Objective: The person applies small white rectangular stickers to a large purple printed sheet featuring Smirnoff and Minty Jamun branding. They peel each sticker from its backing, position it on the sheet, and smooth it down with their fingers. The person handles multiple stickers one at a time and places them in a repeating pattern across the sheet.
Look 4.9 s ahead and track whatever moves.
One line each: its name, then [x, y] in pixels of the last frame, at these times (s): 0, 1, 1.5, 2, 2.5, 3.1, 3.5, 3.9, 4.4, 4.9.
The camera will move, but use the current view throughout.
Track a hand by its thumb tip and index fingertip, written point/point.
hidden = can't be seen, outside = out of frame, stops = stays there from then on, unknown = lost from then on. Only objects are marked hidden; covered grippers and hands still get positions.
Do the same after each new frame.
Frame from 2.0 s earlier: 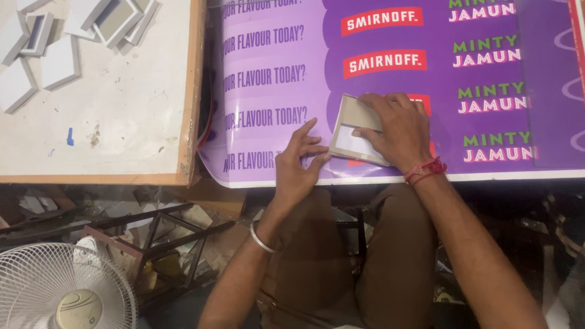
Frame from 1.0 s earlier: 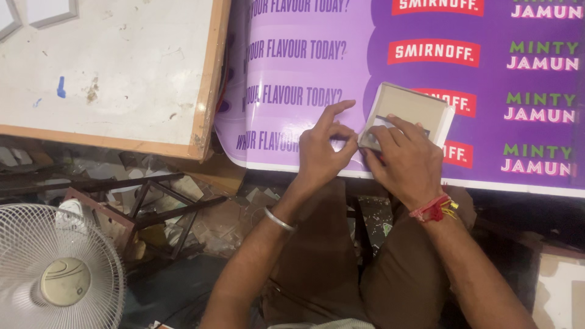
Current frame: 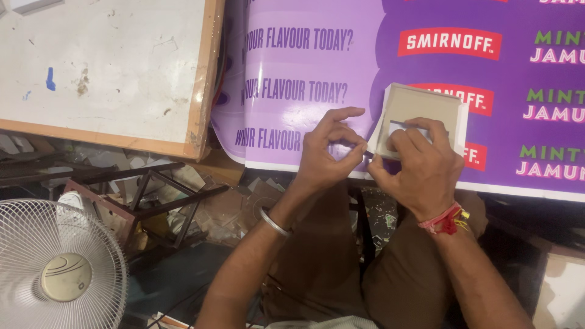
shallow square cardboard box lid with window and white paper wrap: [420, 126] [420, 128] [415, 126] [415, 123] [415, 121] [414, 123] [418, 126] [413, 125] [415, 127] [392, 121]
left hand: [364, 146]/[361, 112] [364, 148]/[358, 115] [364, 150]/[359, 115] [363, 142]/[360, 111] [361, 142]/[358, 107] [366, 120]/[348, 73] [379, 134]/[359, 79] [374, 144]/[363, 94] [382, 108]/[371, 63] [346, 141]/[320, 97]
right hand: [379, 150]/[394, 149] [380, 149]/[395, 147] [376, 146]/[393, 149] [379, 136]/[391, 147] [377, 152]/[379, 147] [373, 154]/[382, 151] [377, 154]/[380, 143] [379, 156]/[379, 145] [379, 158]/[376, 150] [381, 163]/[364, 158]

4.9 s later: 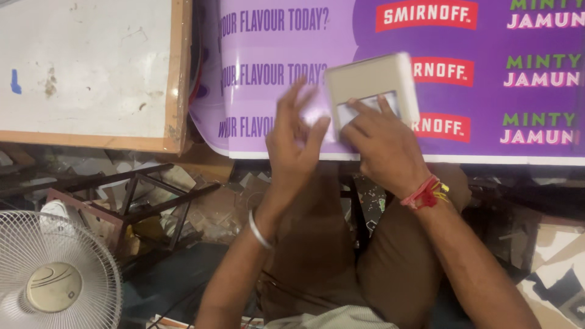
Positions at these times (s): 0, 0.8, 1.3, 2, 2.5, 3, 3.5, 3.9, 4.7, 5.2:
shallow square cardboard box lid with window and white paper wrap: [372, 97] [376, 126] [376, 125] [385, 106] [382, 107] [382, 111] [381, 111] [387, 111] [379, 112] [380, 112]
left hand: [327, 119]/[298, 76] [345, 115]/[319, 66] [342, 117]/[327, 74] [326, 120]/[314, 82] [352, 91]/[323, 45] [341, 109]/[311, 74] [344, 112]/[306, 82] [381, 119]/[326, 79] [385, 195]/[335, 134] [366, 111]/[319, 59]
right hand: [364, 140]/[347, 136] [360, 127]/[362, 108] [351, 133]/[375, 105] [385, 125]/[360, 108] [381, 127]/[356, 112] [376, 127]/[356, 113] [374, 128]/[354, 105] [370, 133]/[358, 110] [375, 131]/[354, 107] [371, 131]/[351, 105]

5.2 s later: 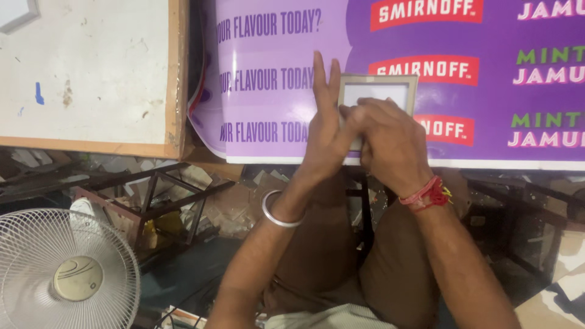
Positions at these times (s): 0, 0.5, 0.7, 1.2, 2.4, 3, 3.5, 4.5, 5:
shallow square cardboard box lid with window and white paper wrap: [376, 113] [384, 118] [373, 121] [381, 123] [364, 125] [367, 125] [350, 98] [367, 117] [358, 112]
left hand: [358, 113]/[311, 59] [365, 98]/[356, 33] [363, 85]/[375, 49] [394, 141]/[375, 74] [364, 81]/[397, 48] [365, 118]/[345, 58] [332, 125]/[290, 88] [351, 109]/[376, 39] [375, 117]/[369, 53]
right hand: [368, 132]/[345, 107] [409, 94]/[402, 79] [403, 94]/[395, 93] [404, 90]/[391, 90] [378, 90]/[386, 94] [380, 91]/[385, 96] [387, 88]/[397, 89] [344, 152]/[372, 85] [355, 138]/[374, 74]

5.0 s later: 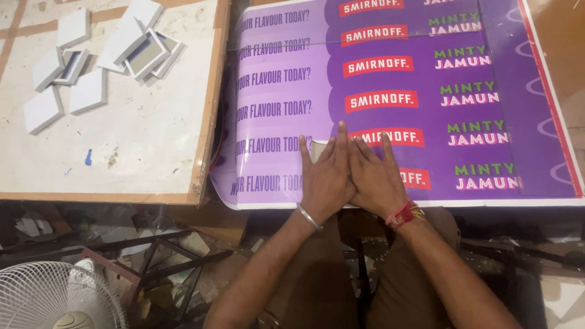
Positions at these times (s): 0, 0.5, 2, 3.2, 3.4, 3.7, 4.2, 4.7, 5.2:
shallow square cardboard box lid with window and white paper wrap: [340, 166] [343, 165] [336, 145] [337, 149] [339, 151] [340, 149] [347, 159] [353, 161] [364, 163]
left hand: [352, 169]/[341, 125] [352, 163]/[340, 127] [324, 165]/[295, 139] [312, 123]/[317, 123] [313, 126]/[318, 127] [314, 125]/[318, 124] [325, 137]/[322, 134] [334, 163]/[327, 143] [374, 173]/[360, 141]
right hand: [341, 189]/[349, 143] [338, 188]/[348, 143] [350, 167]/[355, 160] [364, 126]/[359, 112] [364, 127]/[360, 116] [364, 126]/[360, 118] [372, 140]/[366, 138] [362, 158]/[367, 134] [365, 163]/[369, 137]

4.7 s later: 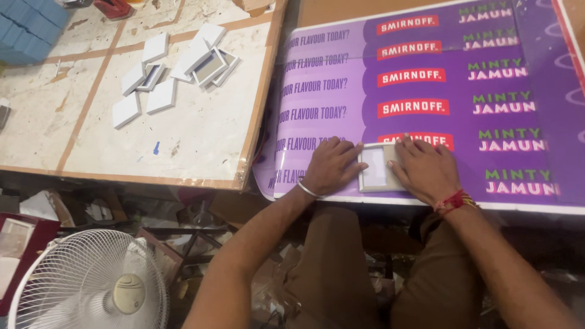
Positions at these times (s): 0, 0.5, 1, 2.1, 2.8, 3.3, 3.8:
shallow square cardboard box lid with window and white paper wrap: [384, 166] [395, 169] [386, 167] [391, 172] [400, 173] [393, 174] [392, 177]
left hand: [365, 164]/[360, 147] [404, 179]/[392, 149] [359, 160]/[347, 145] [364, 165]/[379, 149] [375, 174]/[376, 145] [376, 171]/[379, 144] [381, 173]/[382, 144]
right hand: [393, 164]/[400, 143] [396, 170]/[401, 146] [392, 166]/[401, 147] [376, 201]/[385, 138] [373, 199]/[390, 150] [375, 200]/[402, 153] [378, 201]/[403, 153]

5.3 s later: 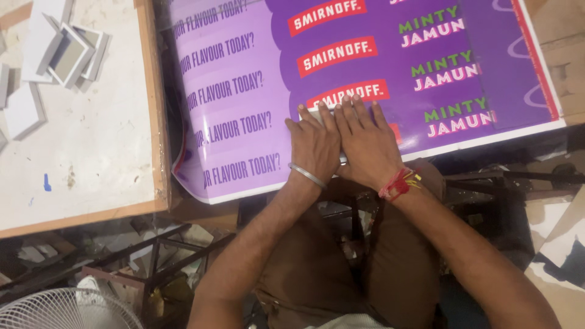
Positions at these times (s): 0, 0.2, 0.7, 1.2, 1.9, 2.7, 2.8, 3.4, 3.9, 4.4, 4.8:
shallow square cardboard box lid with window and white paper wrap: [340, 137] [345, 137] [338, 135] [316, 88] [327, 71] [337, 62] [338, 62] [337, 64] [335, 65] [318, 114] [308, 32]
left hand: [328, 135]/[320, 102] [331, 139]/[325, 103] [337, 125]/[325, 107] [319, 74]/[305, 60] [329, 63]/[317, 42] [341, 46]/[326, 35] [342, 47]/[326, 36] [341, 49]/[326, 39] [341, 48]/[325, 39] [328, 97]/[328, 88] [267, 47]/[283, 34]
right hand: [337, 166]/[338, 107] [339, 165]/[340, 109] [330, 168]/[339, 112] [309, 121]/[313, 64] [325, 61]/[332, 41] [331, 53]/[340, 35] [332, 53]/[341, 35] [330, 55]/[340, 37] [330, 55]/[339, 37] [368, 30]/[361, 25] [362, 34]/[356, 33]

